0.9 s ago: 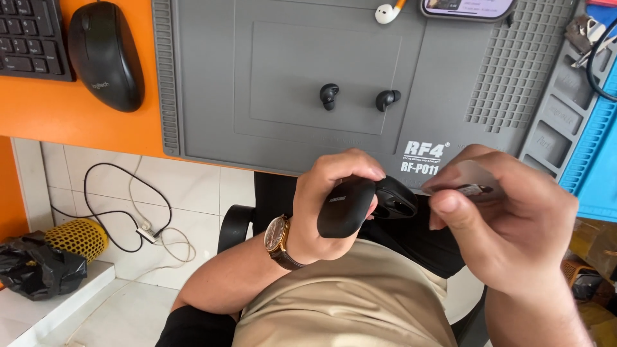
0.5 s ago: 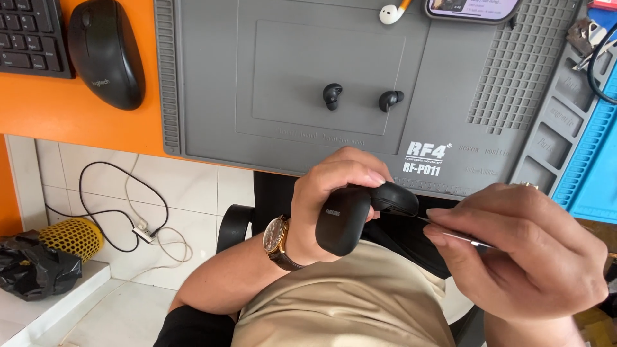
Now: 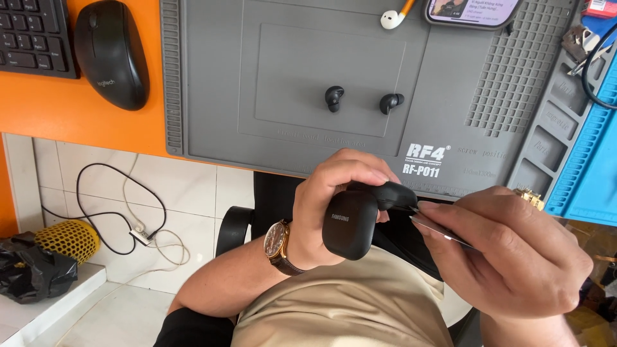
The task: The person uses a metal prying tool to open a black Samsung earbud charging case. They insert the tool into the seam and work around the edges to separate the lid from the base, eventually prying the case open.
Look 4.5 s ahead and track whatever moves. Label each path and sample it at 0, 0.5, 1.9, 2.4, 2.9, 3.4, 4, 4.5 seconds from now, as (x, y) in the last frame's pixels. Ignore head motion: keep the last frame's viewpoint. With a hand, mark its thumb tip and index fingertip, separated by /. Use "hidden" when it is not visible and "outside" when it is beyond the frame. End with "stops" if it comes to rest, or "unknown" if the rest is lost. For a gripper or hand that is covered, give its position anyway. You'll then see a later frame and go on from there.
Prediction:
black Samsung earbud charging case: (364, 214) (367, 212) (377, 219) (379, 226) (376, 257) (370, 286) (367, 273) (372, 281)
thin flat metal prying tool: (447, 235) (443, 232) (449, 227) (418, 223) (426, 231) (425, 250) (445, 267) (411, 276)
left hand: (387, 205)/(377, 180) (384, 202)/(379, 179) (386, 219)/(390, 182) (400, 230)/(387, 186) (390, 238)/(396, 214) (387, 255)/(388, 253) (382, 248)/(387, 237) (382, 258)/(383, 240)
right hand: (423, 209)/(433, 210) (422, 207)/(429, 207) (435, 200)/(438, 203) (421, 203)/(424, 199) (435, 215)/(419, 216) (408, 258)/(411, 245) (419, 250)/(425, 239) (408, 251)/(415, 247)

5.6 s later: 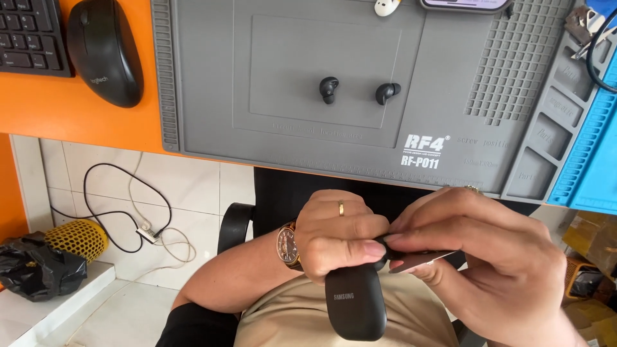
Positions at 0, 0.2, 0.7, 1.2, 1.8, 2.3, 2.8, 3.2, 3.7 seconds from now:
black Samsung earbud charging case: (359, 287) (359, 291) (362, 292) (354, 287) (337, 290) (336, 292) (355, 296) (359, 287) (354, 280)
thin flat metal prying tool: (420, 259) (419, 253) (434, 238) (467, 303) (474, 289) (479, 278) (458, 294) (456, 295) (440, 282)
left hand: (394, 263)/(373, 249) (382, 255)/(374, 252) (378, 269)/(372, 269) (362, 254)/(363, 257) (349, 262)/(335, 265) (333, 308)/(314, 297) (344, 254)/(348, 322) (389, 327)/(389, 310) (347, 319)/(356, 292)
right hand: (402, 260)/(391, 240) (396, 263)/(388, 244) (423, 251)/(403, 239) (445, 284)/(442, 276) (403, 271)/(383, 269) (449, 260)/(423, 260) (421, 282)/(421, 285) (425, 292)/(415, 281) (416, 272)/(395, 267)

